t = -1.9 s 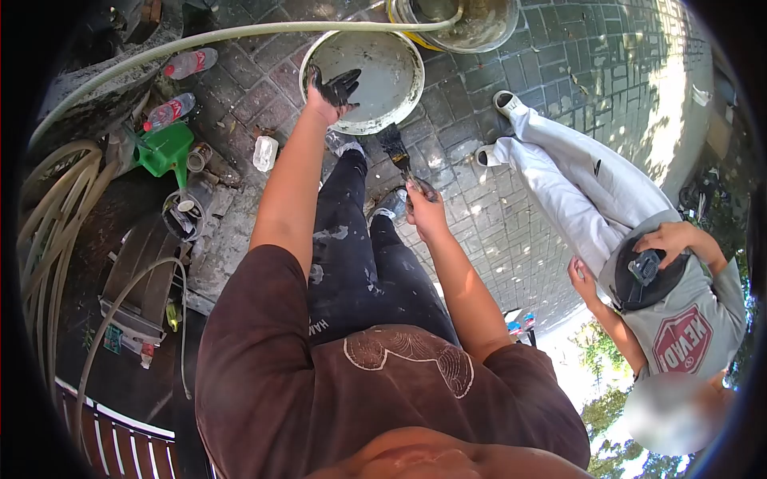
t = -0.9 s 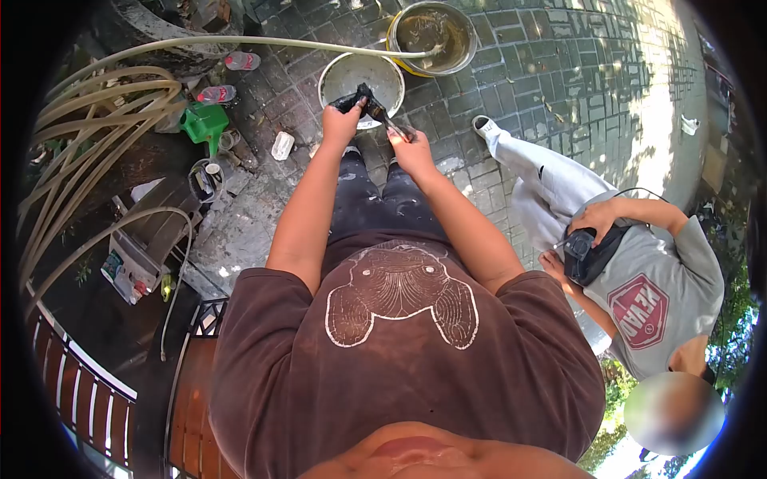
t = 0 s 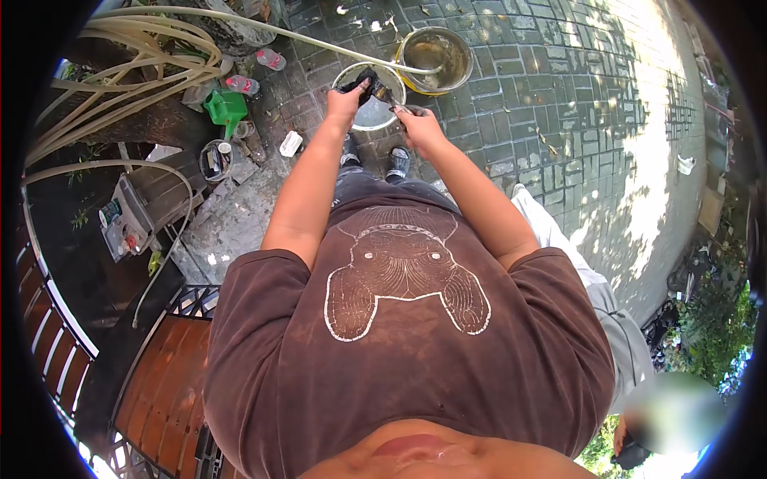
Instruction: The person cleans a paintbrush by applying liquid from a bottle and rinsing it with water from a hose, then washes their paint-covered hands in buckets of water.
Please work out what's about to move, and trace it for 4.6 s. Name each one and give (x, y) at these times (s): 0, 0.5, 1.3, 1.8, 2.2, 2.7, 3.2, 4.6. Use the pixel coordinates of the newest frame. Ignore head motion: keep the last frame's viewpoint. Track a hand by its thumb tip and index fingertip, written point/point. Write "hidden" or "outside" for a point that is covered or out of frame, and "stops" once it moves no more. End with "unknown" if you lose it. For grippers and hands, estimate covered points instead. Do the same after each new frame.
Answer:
black-bristled paintbrush: (382, 93) (367, 85) (345, 86) (289, 152) (210, 261) (195, 331) (165, 310) (124, 299)
left hand: (368, 81)/(363, 81) (341, 74)/(347, 76) (302, 91)/(317, 83) (255, 149)/(269, 138) (195, 262)/(201, 255) (193, 342)/(195, 336) (162, 317)/(164, 311) (123, 303)/(125, 301)
right hand: (396, 110)/(399, 119) (386, 100)/(387, 108) (375, 103)/(380, 117) (316, 166)/(325, 173) (225, 278)/(229, 256) (201, 286)/(202, 271) (170, 312)/(164, 303) (122, 260)/(113, 248)

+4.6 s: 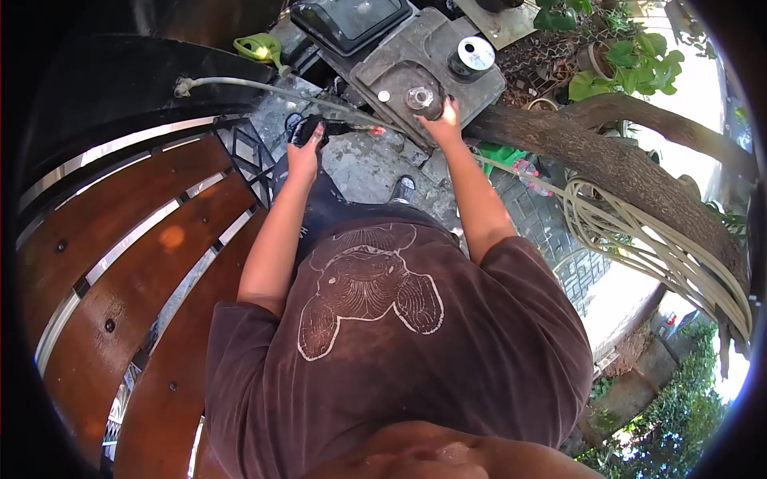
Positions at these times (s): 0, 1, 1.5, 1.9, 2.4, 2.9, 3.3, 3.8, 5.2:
black-bristled paintbrush: (336, 127) (403, 163) (409, 169) (409, 166) (411, 164) (413, 165) (414, 165) (406, 161) (380, 156)
small clear bottle with red label: (424, 102) (450, 144) (446, 160) (444, 157) (444, 157) (444, 158) (447, 159) (464, 132) (431, 106)
left hand: (322, 125)/(319, 120) (385, 142)/(405, 140) (395, 148)/(412, 149) (396, 146)/(410, 147) (400, 142)/(412, 144) (401, 143)/(415, 145) (404, 142)/(421, 147) (393, 141)/(410, 144) (377, 138)/(382, 144)
right hand: (419, 114)/(442, 90) (445, 175)/(462, 136) (446, 188)/(453, 151) (442, 185)/(452, 149) (441, 184)/(451, 146) (440, 184)/(452, 145) (442, 184)/(454, 146) (453, 142)/(469, 121) (451, 240)/(447, 218)

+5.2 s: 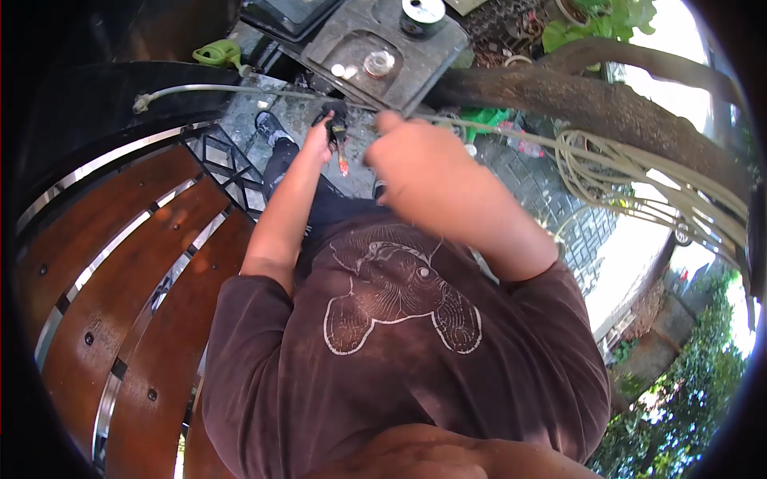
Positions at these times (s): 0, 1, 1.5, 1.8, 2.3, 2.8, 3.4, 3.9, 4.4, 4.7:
black-bristled paintbrush: (338, 129) (410, 150) (443, 151) (458, 149) (468, 144) (481, 156) (486, 146) (486, 148) stops
left hand: (332, 111)/(339, 117) (399, 135)/(397, 126) (412, 149)/(418, 121) (412, 145)/(430, 130) (441, 138)/(433, 124) (461, 159)/(461, 141) (464, 136)/(450, 109) (466, 130)/(453, 124) (460, 128)/(446, 118) (467, 147)/(449, 132)
right hand: (393, 188)/(383, 162) (415, 182)/(420, 165) (477, 180)/(474, 159) (489, 180)/(481, 159) (486, 177)/(479, 163) (501, 188)/(495, 169) (509, 181)/(504, 164) (518, 186)/(516, 169) stops

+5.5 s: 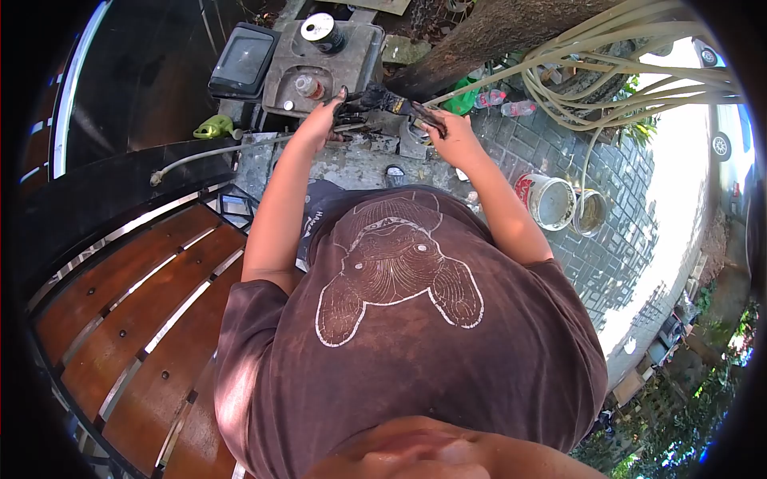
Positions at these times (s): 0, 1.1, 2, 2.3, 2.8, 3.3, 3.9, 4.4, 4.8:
black-bristled paintbrush: (394, 104) (376, 127) (360, 137) (356, 140) (347, 136) (342, 142) (358, 136) (377, 125) (395, 123)
left hand: (346, 88)/(346, 105) (348, 118)/(345, 122) (346, 144)/(340, 141) (347, 148)/(345, 138) (338, 139)/(332, 131) (331, 137)/(323, 136) (342, 139)/(340, 138) (360, 136)/(361, 133) (369, 119)/(370, 115)
right hand: (430, 128)/(423, 113) (406, 147)/(401, 138) (401, 146)/(386, 138) (396, 148)/(379, 139) (378, 147)/(367, 136) (372, 149)/(362, 143) (386, 151)/(383, 138) (406, 146)/(405, 139) (421, 153)/(418, 137)

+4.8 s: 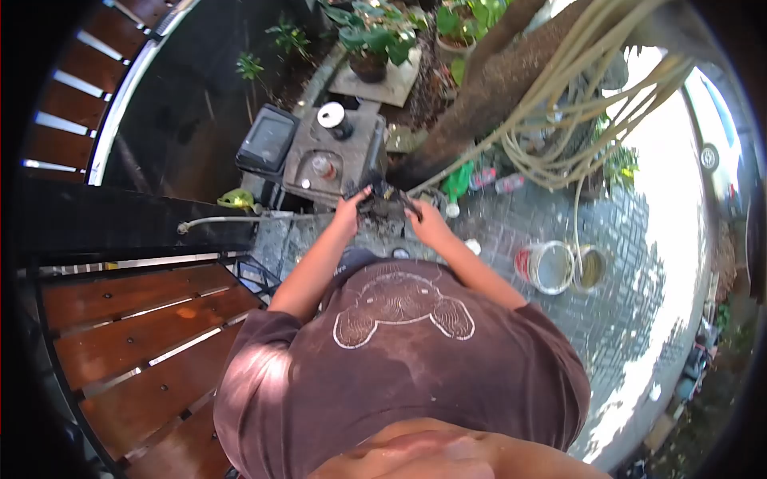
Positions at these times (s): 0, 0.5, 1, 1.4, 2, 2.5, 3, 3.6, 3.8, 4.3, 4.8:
black-bristled paintbrush: (388, 193) (397, 192) (393, 184) (353, 203) (361, 215) (421, 252) (465, 282) (447, 276) (441, 277) (427, 280) (449, 295)
left hand: (368, 189)/(369, 187) (373, 186)/(383, 185) (354, 174)/(374, 172) (332, 188)/(335, 181) (351, 197)/(349, 198) (290, 232)/(293, 214) (182, 238)/(182, 237) (181, 230)/(176, 230) (181, 222)/(173, 232) (318, 251)/(320, 245) (449, 280)/(454, 289)
right hand: (409, 215)/(407, 204) (409, 215)/(409, 210) (404, 213)/(400, 202) (373, 220)/(358, 224) (373, 238)/(358, 246) (427, 268)/(427, 264) (467, 290)/(471, 295) (456, 285)/(456, 294) (447, 287)/(453, 291) (427, 297)/(443, 292) (449, 310)/(470, 295)

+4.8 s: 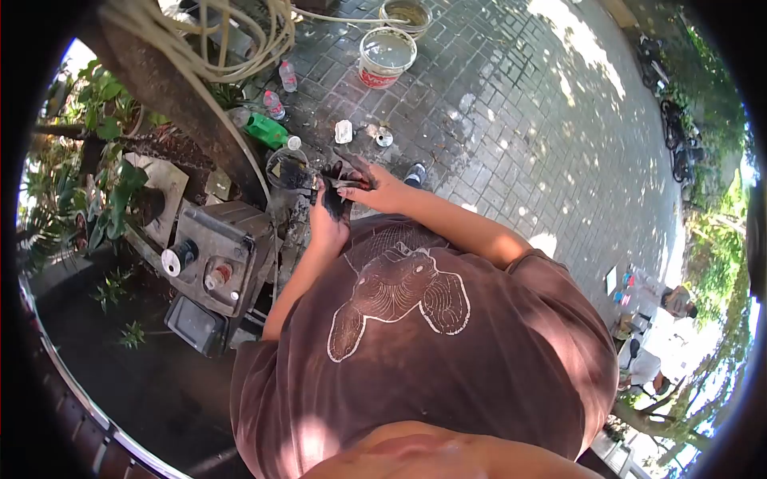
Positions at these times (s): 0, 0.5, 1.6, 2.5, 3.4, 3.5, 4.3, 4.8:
black-bristled paintbrush: (332, 186) (343, 133) (368, 41) (387, 10) outside outside (331, 55) (319, 74)
long beige water hose: (228, 42) (228, 42) (228, 42) (379, 19) outside outside outside outside
left hand: (318, 181)/(333, 176) (337, 128)/(351, 124) (373, 38)/(372, 45) (393, 8)/(389, 14) outside outside (337, 49)/(344, 54) (326, 69)/(332, 75)
right hand: (341, 193)/(336, 162) (524, 144)/(543, 140) (414, 4)/(411, 11) (399, 7)/(398, 14) outside outside outside outside

